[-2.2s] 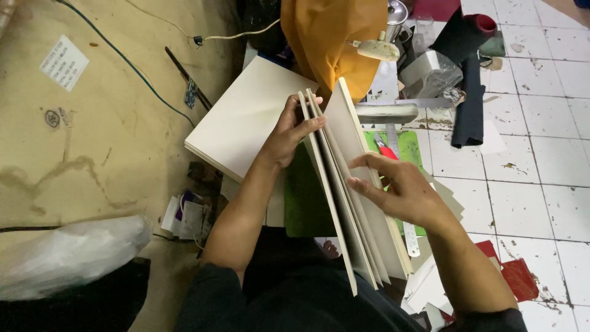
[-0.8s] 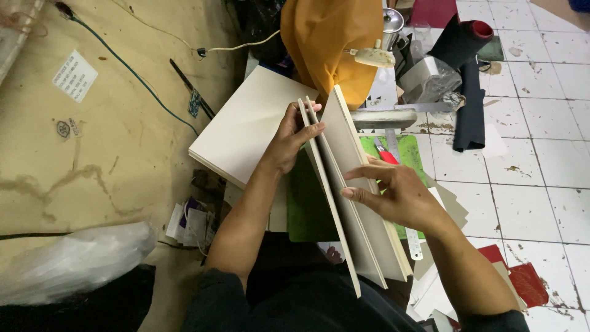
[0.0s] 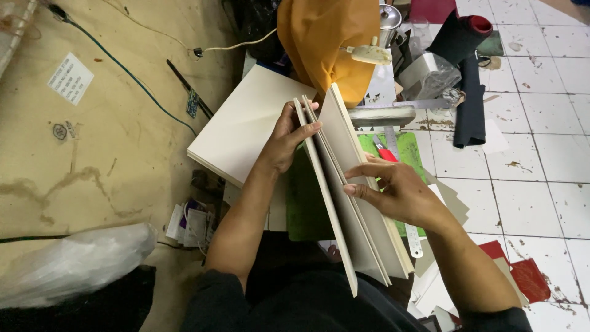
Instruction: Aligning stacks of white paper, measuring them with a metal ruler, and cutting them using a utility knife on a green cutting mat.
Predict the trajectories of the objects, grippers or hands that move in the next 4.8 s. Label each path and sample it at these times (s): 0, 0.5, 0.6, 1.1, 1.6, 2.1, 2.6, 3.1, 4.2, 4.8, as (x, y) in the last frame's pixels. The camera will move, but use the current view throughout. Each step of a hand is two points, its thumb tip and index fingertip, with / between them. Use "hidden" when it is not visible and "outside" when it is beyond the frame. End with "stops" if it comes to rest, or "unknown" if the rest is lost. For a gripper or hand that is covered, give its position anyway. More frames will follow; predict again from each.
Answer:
right hand: (349, 187)/(345, 178) (359, 181)/(347, 168) (370, 177)/(350, 158) (344, 193)/(339, 182) (346, 189)/(342, 182) (346, 186)/(343, 183) (346, 191)/(339, 183) (349, 190)/(343, 184) (349, 190)/(344, 186) (350, 187)/(347, 191)

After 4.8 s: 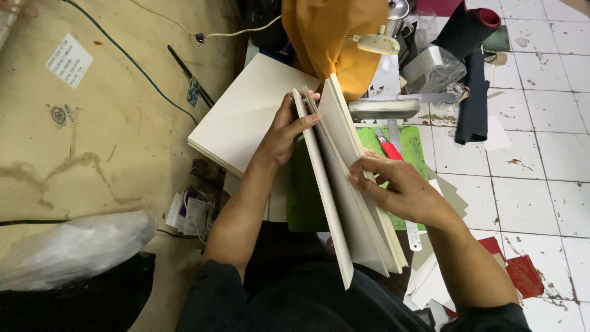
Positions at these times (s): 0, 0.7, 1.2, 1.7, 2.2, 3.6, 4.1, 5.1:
right hand: (353, 178)/(350, 182) (350, 178)/(343, 174) (351, 176)/(345, 175) (352, 180)/(347, 178) (352, 185)/(348, 183) (368, 176)/(344, 168) (359, 188)/(348, 157) (354, 186)/(344, 166)

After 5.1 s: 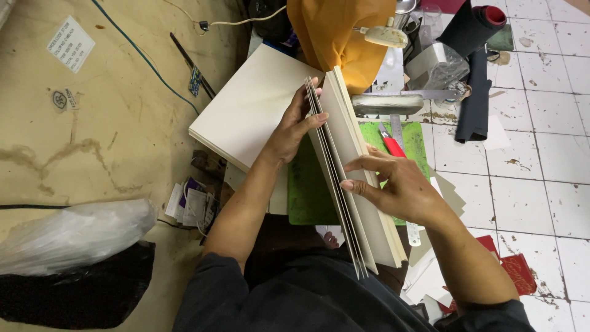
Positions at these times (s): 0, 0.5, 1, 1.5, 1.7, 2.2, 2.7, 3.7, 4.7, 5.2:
stack of white paper sheets: (351, 173) (351, 172) (352, 172) (354, 171) (354, 170) (354, 171) (354, 172) (355, 168) (290, 185) (265, 118)
left hand: (326, 116)/(316, 76) (325, 116)/(316, 79) (323, 117)/(314, 79) (328, 115)/(316, 77) (331, 113)/(318, 75) (330, 113)/(317, 76) (326, 114)/(315, 76) (326, 114)/(313, 78) (260, 166)/(256, 154) (253, 83)/(230, 77)
right hand: (357, 178)/(347, 159) (352, 182)/(346, 168) (354, 180)/(349, 170) (359, 178)/(349, 156) (344, 183)/(340, 170) (351, 181)/(348, 173) (364, 178)/(354, 155) (368, 171)/(352, 158) (329, 177)/(342, 156) (293, 129)/(306, 112)

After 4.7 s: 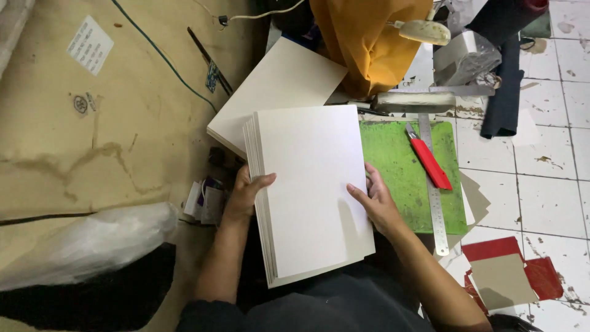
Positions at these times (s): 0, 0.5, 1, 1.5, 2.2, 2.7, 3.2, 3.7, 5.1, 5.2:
stack of white paper sheets: (309, 192) (283, 119) (275, 105) stops
thick stack of white paper sheets: (466, 208) (466, 208) (466, 208) (466, 208) (463, 193) (508, 196) outside (407, 209) (432, 215) (425, 214)
left hand: (278, 174)/(274, 160) (271, 84)/(247, 76) (331, 115)/(333, 91) (402, 194)/(415, 158) (406, 191)/(401, 156) (416, 190)/(418, 152) (448, 206)/(446, 167) (433, 206)/(377, 138) (422, 190)/(387, 132) (418, 190)/(384, 133)
right hand: (350, 186)/(364, 162) (312, 133)/(326, 114) (524, 224)/(531, 220) (428, 230)/(428, 240) (424, 214)/(419, 224) (492, 218)/(494, 218) outside (400, 265)/(418, 264) (420, 206)/(404, 188) (418, 205)/(401, 188)

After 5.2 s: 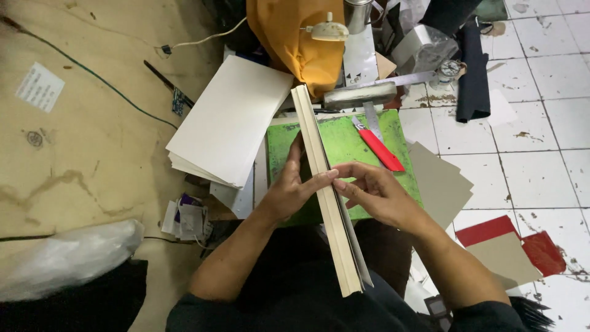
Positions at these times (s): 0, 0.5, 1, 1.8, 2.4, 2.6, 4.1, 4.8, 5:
left hand: (333, 172)/(305, 125) (347, 175)/(307, 128) (343, 173)/(308, 135) (345, 171)/(309, 127) (342, 171)/(306, 126) (341, 172)/(307, 126) (338, 174)/(306, 126) stops
right hand: (334, 185)/(324, 173) (353, 177)/(339, 159) (341, 196)/(335, 182) (361, 185)/(344, 179) (338, 201)/(332, 182) (342, 198)/(335, 180) (344, 201)/(334, 186) (348, 193)/(340, 185) (351, 194)/(342, 186)

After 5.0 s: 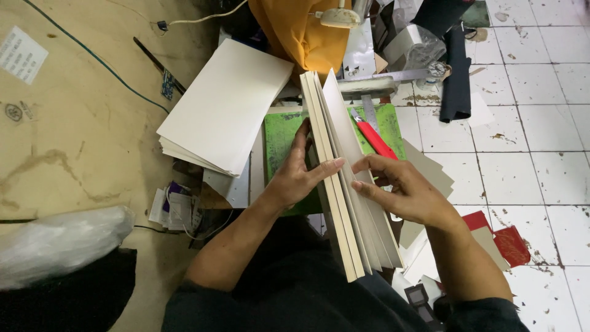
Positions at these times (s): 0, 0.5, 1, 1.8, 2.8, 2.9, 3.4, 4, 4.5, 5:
right hand: (357, 181)/(347, 174) (347, 190)/(340, 174) (351, 188)/(343, 175) (355, 187)/(349, 175) (349, 195)/(345, 185) (350, 193)/(346, 184) (352, 190)/(345, 186) (352, 188)/(346, 187) (375, 185)/(359, 159) (344, 194)/(340, 181)

